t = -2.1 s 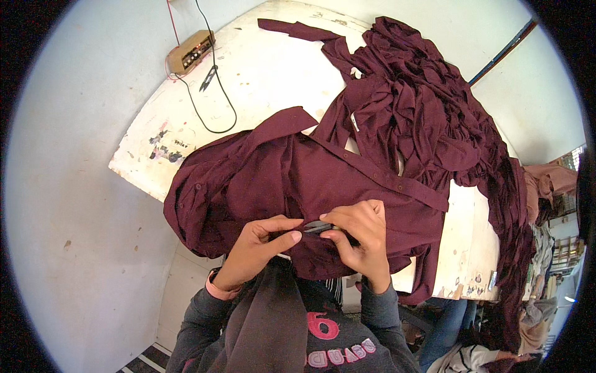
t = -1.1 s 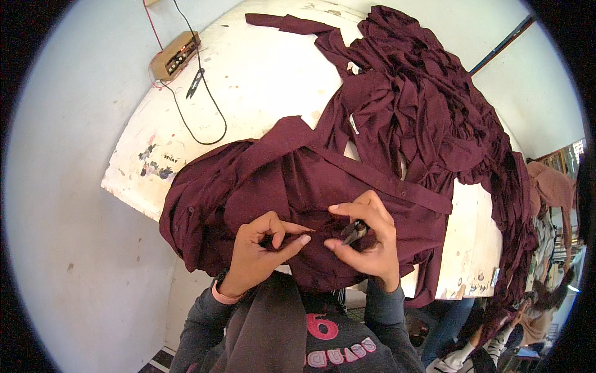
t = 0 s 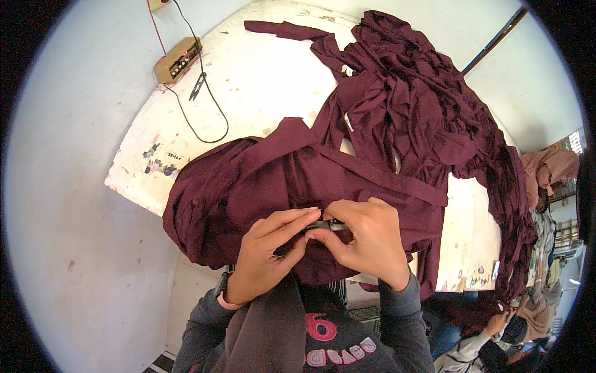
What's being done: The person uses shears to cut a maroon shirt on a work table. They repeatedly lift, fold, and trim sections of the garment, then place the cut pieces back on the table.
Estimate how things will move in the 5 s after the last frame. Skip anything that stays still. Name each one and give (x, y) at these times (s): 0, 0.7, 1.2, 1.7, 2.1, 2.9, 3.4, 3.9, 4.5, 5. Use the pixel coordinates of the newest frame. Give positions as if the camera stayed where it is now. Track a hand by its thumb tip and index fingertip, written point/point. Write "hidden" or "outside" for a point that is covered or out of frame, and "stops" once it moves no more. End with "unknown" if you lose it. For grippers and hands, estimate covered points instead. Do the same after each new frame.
maroon shirt: (298, 186) (339, 216) (353, 202) (351, 216) (328, 218) (333, 215) (328, 227) (328, 221) (330, 207) (331, 209)
black thread snips: (327, 226) hidden hidden (378, 208) (332, 250) (304, 250) (375, 214) (354, 247) (345, 223) (338, 231)
left hand: (302, 238)/(313, 209) (191, 210)/(178, 182) (190, 143)/(184, 129) (293, 181)/(314, 178) (167, 173)/(182, 160) (275, 242)/(266, 233) (251, 241)/(228, 228) (292, 243)/(275, 218) (293, 243)/(279, 212) (297, 248)/(281, 225)
right hand: (313, 235)/(332, 223) (517, 202)/(520, 193) (506, 180)/(514, 170) (364, 199)/(373, 180) (325, 239)/(332, 221) (287, 243)/(279, 223) (344, 205)/(348, 198) (321, 232)/(331, 203) (334, 230)/(341, 213) (330, 233)/(337, 221)

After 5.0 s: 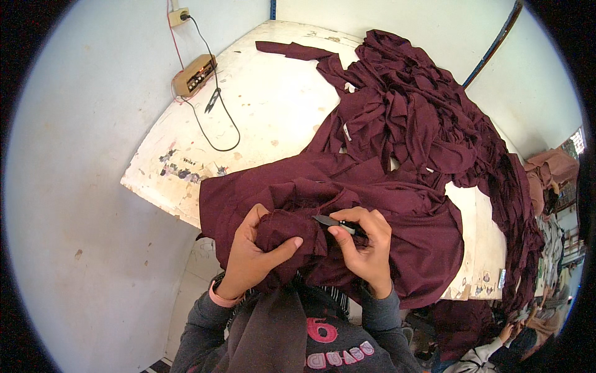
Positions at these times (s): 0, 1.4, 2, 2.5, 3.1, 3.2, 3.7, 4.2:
maroon shirt: (331, 205) (333, 208) (333, 210) (333, 218) (332, 213) stops
black thread snips: (337, 225) (336, 230) (333, 250) (372, 218) (373, 227) (377, 231) (345, 233) (343, 241)
left hand: (298, 240)/(284, 218) (307, 246)/(292, 227) (308, 254)/(297, 232) (311, 255)/(300, 235) (297, 244)/(294, 238) (289, 249)/(291, 250) (284, 257)/(286, 259) (288, 257)/(291, 261)
right hand: (329, 227)/(335, 216) (330, 237)/(335, 222) (333, 238)/(332, 223) (341, 217)/(343, 209) (343, 220)/(348, 222) (346, 230)/(350, 227) (337, 241)/(348, 225) (332, 245)/(342, 236)

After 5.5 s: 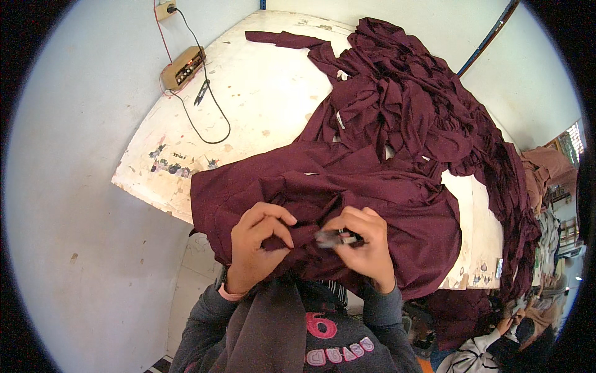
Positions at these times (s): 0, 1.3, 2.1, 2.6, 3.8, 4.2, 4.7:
maroon shirt: (326, 205) (324, 206) (326, 216) (326, 213) (306, 212) (311, 208) (321, 213)
black thread snips: (337, 238) (333, 236) (391, 203) (327, 250) (330, 199) (319, 251) (327, 265)
left hand: (293, 241)/(282, 241) (300, 245)/(271, 243) (279, 284)/(275, 267) (241, 221)/(224, 213) (267, 232)/(278, 215) (254, 228)/(251, 230) (255, 229)/(250, 233)
right hand: (324, 236)/(332, 231) (317, 242)/(332, 232) (372, 199)/(364, 207) (319, 257)/(316, 240) (307, 210)/(312, 172) (325, 219)/(323, 228) (331, 243)/(334, 247)

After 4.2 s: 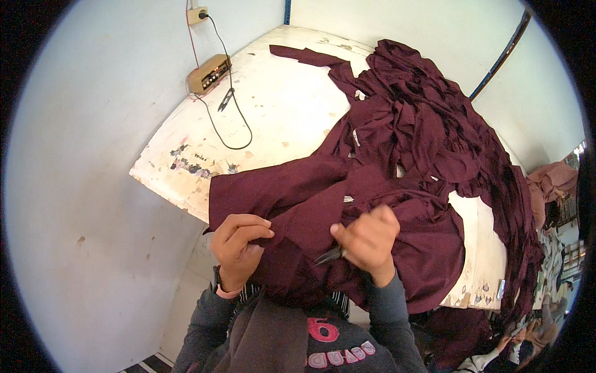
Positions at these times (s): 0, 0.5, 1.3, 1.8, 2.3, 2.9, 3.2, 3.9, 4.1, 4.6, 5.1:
maroon shirt: (326, 214) (334, 221) (334, 215) (338, 213) (344, 223) (348, 226) (349, 222) (352, 237) (354, 231) (336, 221) (347, 194)
black thread snips: (331, 256) (336, 271) (366, 216) (339, 238) (420, 179) hidden hidden (351, 210) (389, 159) (415, 234) hidden
left hand: (271, 230)/(268, 231) (271, 231)/(266, 233) (312, 234)/(294, 234) (314, 237)/(303, 235) (230, 224)/(227, 204) (166, 190)/(166, 192) (205, 203)/(199, 191) (323, 252)/(321, 230) (329, 264)/(313, 271) (212, 172)/(245, 156) (208, 172)/(236, 157)
right hand: (338, 226)/(335, 234) (342, 250)/(344, 253) (349, 218)/(364, 205) (325, 242)/(331, 229) (406, 170)/(413, 178) (478, 180)/(478, 174) (493, 190)/(493, 188) (332, 201)/(334, 198) (368, 147)/(371, 146) (409, 235)/(425, 218) (460, 86)/(462, 75)

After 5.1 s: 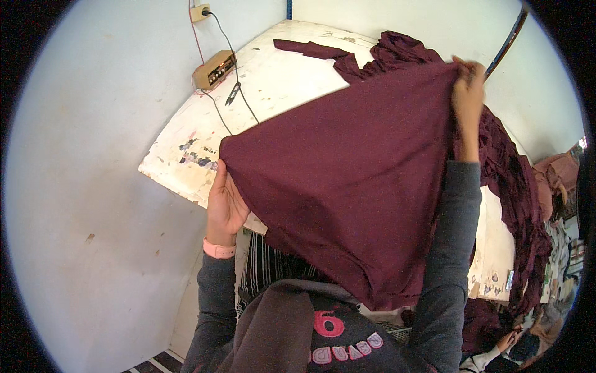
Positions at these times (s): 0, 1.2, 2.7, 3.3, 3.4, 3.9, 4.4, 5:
maroon shirt: (359, 182) (325, 199) (346, 183) (348, 187) (347, 187) (338, 183) (339, 185) (330, 173)
black thread snips: hidden (367, 244) (394, 227) (421, 241) (432, 240) (446, 232) (436, 228) (323, 234)
left hand: (220, 163)/(247, 147) (170, 180)/(185, 155) (316, 191)/(328, 184) (224, 146)/(234, 136) (217, 147)/(224, 136) (215, 152)/(219, 143) (282, 174)/(298, 172) (289, 198)/(312, 210)
right hand: (465, 76)/(467, 65) (350, 261)/(374, 240) (366, 218)/(387, 208) (418, 238)/(416, 220) (427, 239)/(427, 220) (439, 228)/(438, 213) (430, 228)/(434, 212) (324, 226)/(316, 210)

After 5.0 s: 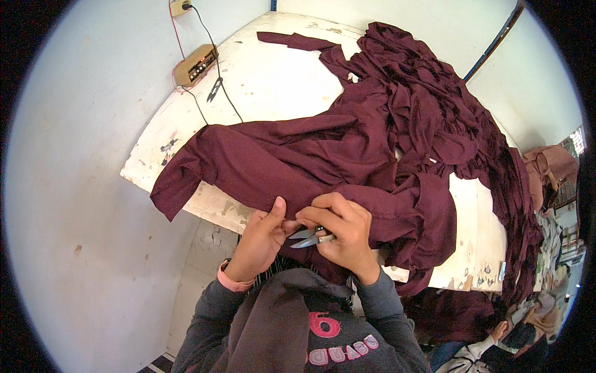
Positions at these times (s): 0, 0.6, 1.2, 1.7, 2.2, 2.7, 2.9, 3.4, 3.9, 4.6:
maroon shirt: (317, 173) (316, 180) (319, 169) (319, 184) (320, 181) (318, 183) (321, 183) (324, 178) (323, 182) (346, 196)
black thread snips: (312, 237) (444, 224) (332, 214) (364, 232) (320, 241) (357, 247) (365, 248) (321, 225) (445, 227) hidden
left hand: (274, 201)/(298, 212) (222, 174)/(255, 168) (228, 177)/(263, 169) (281, 199)/(288, 200) (270, 199)/(270, 208) (262, 193)/(263, 203) (265, 191)/(267, 199) (239, 173)/(250, 173) (190, 146)/(201, 143) (336, 261)/(350, 234)
right hand: (313, 228)/(303, 213) (424, 205)/(419, 209) (314, 204)/(312, 195) (347, 221)/(354, 217) (314, 231)/(305, 213) (325, 237)/(331, 235) (342, 232)/(347, 228) (307, 214)/(311, 193) (431, 212)/(431, 208) (347, 247)/(385, 214)

